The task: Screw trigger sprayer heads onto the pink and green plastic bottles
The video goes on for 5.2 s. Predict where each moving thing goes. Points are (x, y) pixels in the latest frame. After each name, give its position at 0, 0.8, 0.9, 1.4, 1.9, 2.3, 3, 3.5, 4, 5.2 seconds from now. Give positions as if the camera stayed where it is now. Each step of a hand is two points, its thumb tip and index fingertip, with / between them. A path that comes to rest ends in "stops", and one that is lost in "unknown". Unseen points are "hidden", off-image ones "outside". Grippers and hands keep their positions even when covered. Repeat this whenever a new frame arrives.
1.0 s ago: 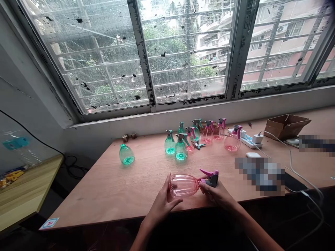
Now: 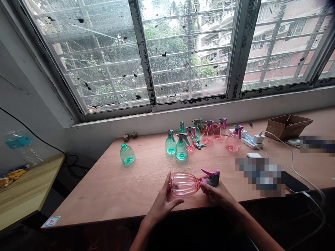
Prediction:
left hand: (183, 200)/(169, 171) (183, 200)/(171, 171) (183, 201)/(169, 171) (183, 201)/(170, 171) (183, 204)/(170, 172) (183, 201)/(169, 171) (184, 207)/(170, 173) (183, 203)/(170, 172) stops

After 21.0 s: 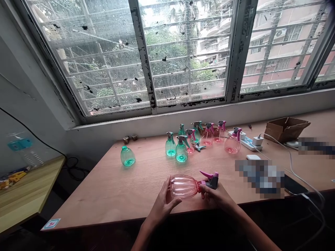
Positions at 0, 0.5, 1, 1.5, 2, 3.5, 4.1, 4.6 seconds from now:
pink spray bottle with trigger head: (185, 186) (185, 186) (185, 185) (185, 185) (181, 179) (183, 181) stops
left hand: (180, 199)/(171, 175) (180, 198)/(171, 175) (179, 196)/(172, 175) (180, 196)/(172, 174) (178, 191)/(167, 172) stops
right hand: (200, 184)/(200, 185) (200, 185)/(200, 185) (200, 185)/(199, 184) (199, 185)/(198, 183) (193, 178)/(194, 182) (197, 179)/(194, 175) (197, 179)/(197, 183) (197, 181)/(197, 183)

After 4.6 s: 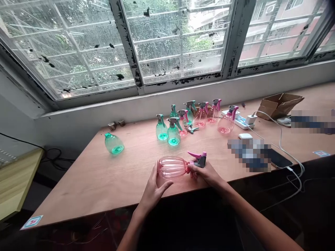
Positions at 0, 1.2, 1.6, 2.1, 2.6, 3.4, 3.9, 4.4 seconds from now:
pink spray bottle with trigger head: (174, 167) (178, 185) (163, 181) (166, 165) (207, 127) (209, 123) stops
green plastic bottle: (114, 144) (114, 144) (114, 144) (114, 144) (114, 144) (114, 145) (146, 166) (168, 168)
green and grey trigger sprayer head: (192, 129) (192, 129) (192, 129) (192, 129) (192, 129) (190, 128) (201, 140) hidden
left hand: (170, 178)/(160, 159) (157, 181)/(165, 166) (145, 170)/(155, 170) (151, 160)/(158, 158) (141, 161)/(141, 158) (124, 144)/(100, 139) (150, 166)/(137, 157) (172, 174)/(163, 158)
right hand: (189, 167)/(188, 168) (195, 179)/(198, 181) (179, 170)/(184, 176) (176, 159)/(183, 163) (205, 118)/(212, 121) (188, 129)/(190, 128) (198, 144)/(199, 138) unknown

